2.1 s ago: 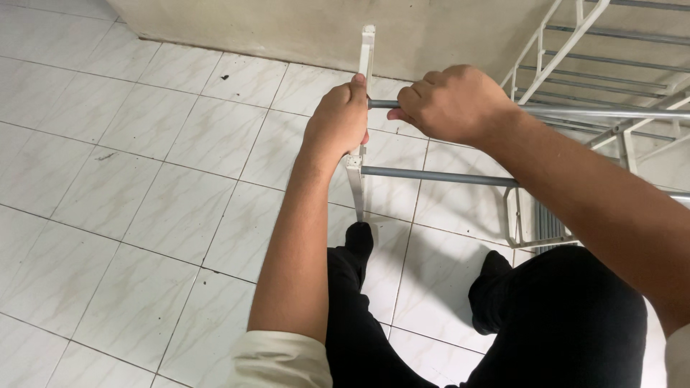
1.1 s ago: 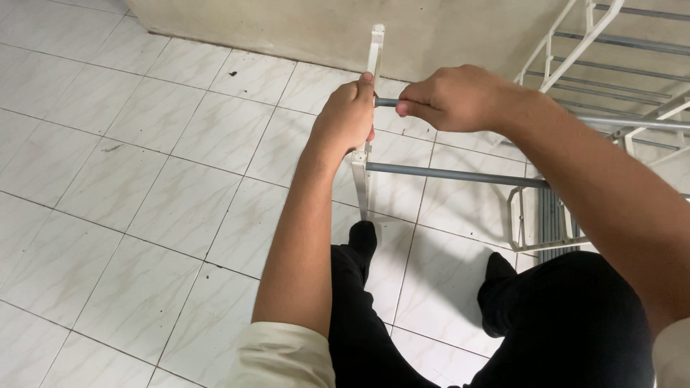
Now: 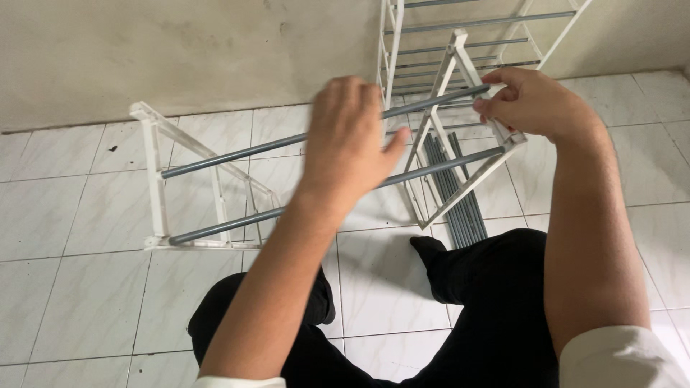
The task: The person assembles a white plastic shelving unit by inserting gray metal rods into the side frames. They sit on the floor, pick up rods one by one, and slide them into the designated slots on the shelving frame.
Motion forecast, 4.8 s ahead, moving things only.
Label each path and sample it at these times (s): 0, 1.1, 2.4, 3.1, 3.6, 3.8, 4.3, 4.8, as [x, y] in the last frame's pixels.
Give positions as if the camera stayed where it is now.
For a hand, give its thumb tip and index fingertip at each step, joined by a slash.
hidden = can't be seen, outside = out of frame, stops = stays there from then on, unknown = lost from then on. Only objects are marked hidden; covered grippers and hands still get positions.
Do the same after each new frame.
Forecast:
partly assembled white rack with gray rods: [323, 194] [331, 203] [328, 201] [324, 207] [326, 202] [328, 191] [352, 153] [347, 150]
gray metal rod: [329, 131] [316, 146] [312, 154] [303, 157] [305, 152] [313, 139] [349, 94] [339, 92]
left hand: [402, 130]/[370, 97] [470, 107]/[443, 100] [455, 120]/[436, 113] [446, 127]/[421, 131] [450, 121]/[424, 123] [465, 123]/[431, 93] [410, 156]/[389, 149] [396, 149]/[387, 145]
right hand: [479, 107]/[490, 82] [487, 112]/[481, 91] [479, 118]/[484, 115] [480, 133]/[483, 131] [478, 127]/[477, 129] [483, 118]/[477, 127] [525, 84]/[502, 106] [543, 96]/[497, 110]

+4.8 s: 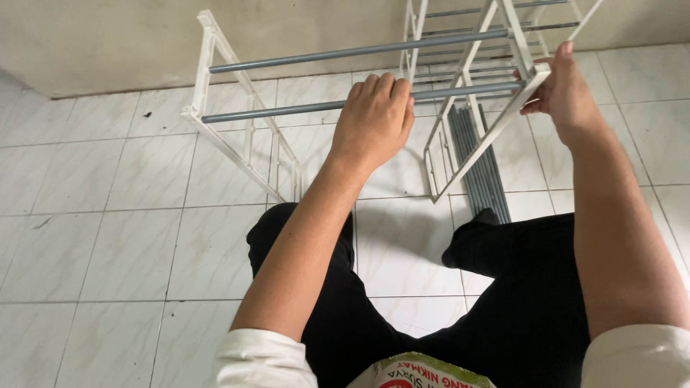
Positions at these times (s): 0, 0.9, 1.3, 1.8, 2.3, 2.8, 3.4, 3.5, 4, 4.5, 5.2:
partly assembled white rack with gray rods: [361, 106] [351, 106] [349, 103] [361, 88] stops
gray metal rod: [356, 52] [346, 45] [338, 52] [351, 40] stops
gray metal rod: hidden hidden hidden [496, 152] [496, 152] [496, 150] [558, 125] [576, 129] [593, 143] [501, 58] [435, 20]
left hand: [410, 100]/[401, 97] [495, 193]/[488, 183] [473, 196]/[467, 190] [452, 204]/[446, 199] [453, 207]/[447, 204] [469, 210]/[463, 207] [538, 154]/[554, 126] [539, 143]/[556, 110] [574, 157]/[562, 150] [545, 86]/[529, 84] [346, 71]/[325, 67]
right hand: [571, 42]/[522, 63] [604, 128]/[566, 146] [540, 173]/[543, 186] [503, 219]/[510, 220] [509, 231]/[507, 232] [507, 218]/[507, 224] [643, 136]/[626, 155] [662, 129]/[651, 156] outside/[684, 120] [547, 92]/[543, 95] [368, 5]/[385, 2]

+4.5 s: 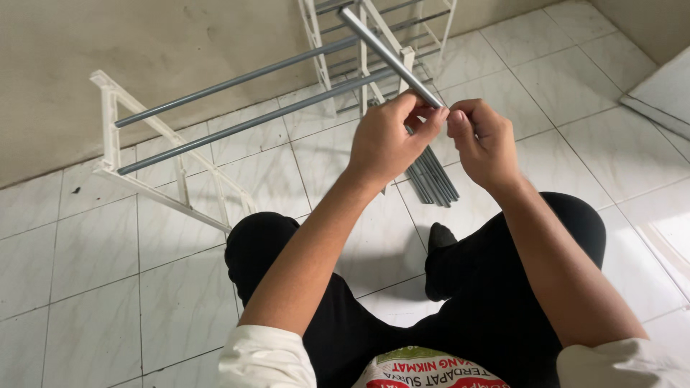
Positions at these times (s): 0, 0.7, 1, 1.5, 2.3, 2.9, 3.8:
partly assembled white rack with gray rods: [259, 124] [259, 124] [304, 148] [343, 160] [344, 176] [338, 182] [343, 176]
gray metal rod: [237, 81] [237, 81] [302, 93] [342, 119] [372, 137] [366, 142] [363, 132]
gray metal rod: [410, 81] [342, 53] [360, 63] [397, 81] [344, 67] [334, 71] [341, 76]
left hand: [448, 112]/[436, 110] [257, 129]/[235, 130] [202, 109]/[172, 109] [171, 128]/[118, 103] [164, 140]/[154, 133] [164, 145]/[149, 134] [158, 141]/[152, 136]
right hand: [456, 112]/[453, 113] [265, 59]/[282, 52] [287, 66]/[310, 71] [335, 94]/[349, 95] [278, 100]/[297, 84] [269, 95]/[287, 79] [260, 96]/[285, 98]

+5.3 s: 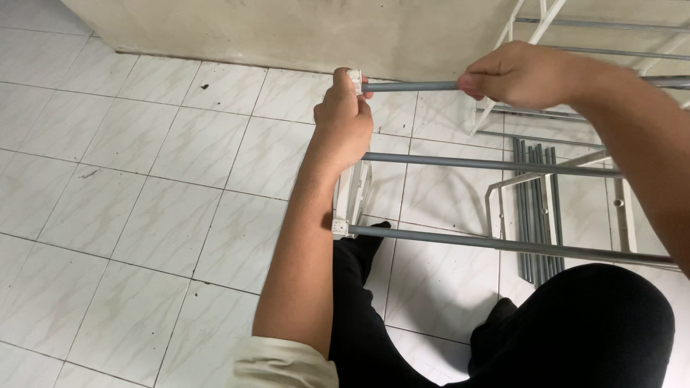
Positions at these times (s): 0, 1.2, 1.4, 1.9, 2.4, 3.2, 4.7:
partly assembled white rack with gray rods: [501, 205] [489, 191] [490, 190] [484, 192] [482, 192] [494, 195] [503, 196]
gray metal rod: [528, 167] [506, 150] [507, 152] [500, 150] [498, 150] [513, 160] [530, 161]
gray metal rod: [534, 84] [520, 62] [520, 60] [512, 69] [509, 75] [530, 81] [547, 94]
left hand: [358, 103]/[357, 83] [342, 83]/[344, 78] [339, 86]/[343, 79] [338, 84]/[344, 76] [340, 84]/[344, 77] [342, 82]/[348, 76] [357, 105]/[356, 73]
right hand: [458, 83]/[481, 96] [427, 82]/[455, 68] [424, 80]/[455, 71] [418, 85]/[436, 75] [417, 81]/[433, 87] [411, 79]/[435, 95] [408, 87]/[427, 76]

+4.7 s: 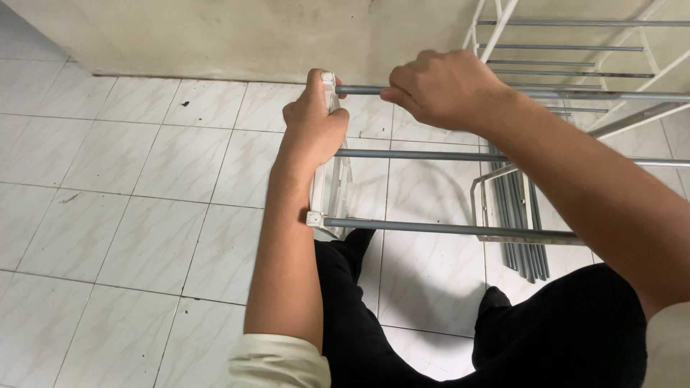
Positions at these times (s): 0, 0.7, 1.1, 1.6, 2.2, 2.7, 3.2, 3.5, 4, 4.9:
partly assembled white rack with gray rods: [480, 192] [472, 183] [459, 190] [473, 181] [470, 188] [465, 191] [463, 192] [457, 194] [453, 199] [450, 197]
gray metal rod: [501, 157] [479, 159] [454, 170] [475, 163] [468, 172] [467, 176] [464, 175] [457, 178] [453, 183] [439, 181]
gray metal rod: [512, 94] [505, 97] [499, 105] [518, 95] [495, 97] [490, 102] [486, 105] [480, 108] [469, 112] [473, 111]
left hand: [336, 113]/[334, 83] [358, 101]/[326, 6] [667, 150]/outside outside [688, 115]/[675, 93] [681, 116]/[655, 111] outside/[648, 119] [683, 123]/[641, 121] [672, 128]/[637, 124] [636, 122]/[572, 131]
right hand: [383, 94]/[402, 82] outside/[675, 100] outside/[685, 97] outside/[688, 105] outside outside outside outside outside [655, 140]/[651, 126]

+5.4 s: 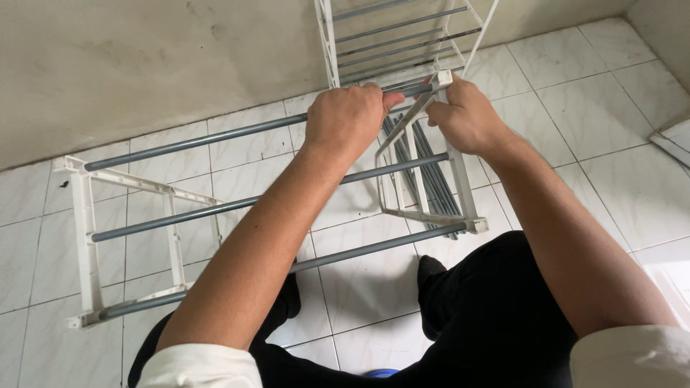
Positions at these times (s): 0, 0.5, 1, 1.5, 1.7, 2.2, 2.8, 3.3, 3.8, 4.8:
partly assembled white rack with gray rods: [278, 212] [276, 205] [263, 181] [262, 157] [259, 149] [261, 130] [267, 158] [298, 161] [310, 165] [289, 160]
gray metal rod: [259, 200] [260, 192] [258, 162] [253, 116] [248, 106] [226, 82] [156, 90] hidden hidden [188, 163]
gray metal rod: [262, 126] [262, 120] [243, 101] [244, 64] [239, 56] [224, 43] [152, 64] hidden hidden [181, 155]
left hand: [405, 96]/[367, 114] [400, 90]/[365, 109] [364, 63]/[344, 75] [429, 147]/[396, 98] [411, 139]/[391, 137] [373, 91]/[367, 63] [321, 82]/[318, 69] [225, 110]/[231, 96] [217, 178]/[227, 161] [276, 174]/[269, 158]
right hand: [432, 106]/[428, 96] [429, 103]/[421, 84] [454, 118]/[425, 87] [419, 153]/[402, 139] [415, 162]/[409, 139] [404, 158]/[409, 147] [376, 146]/[385, 97] [379, 146]/[384, 123] [360, 166]/[362, 143] [418, 148]/[434, 135]

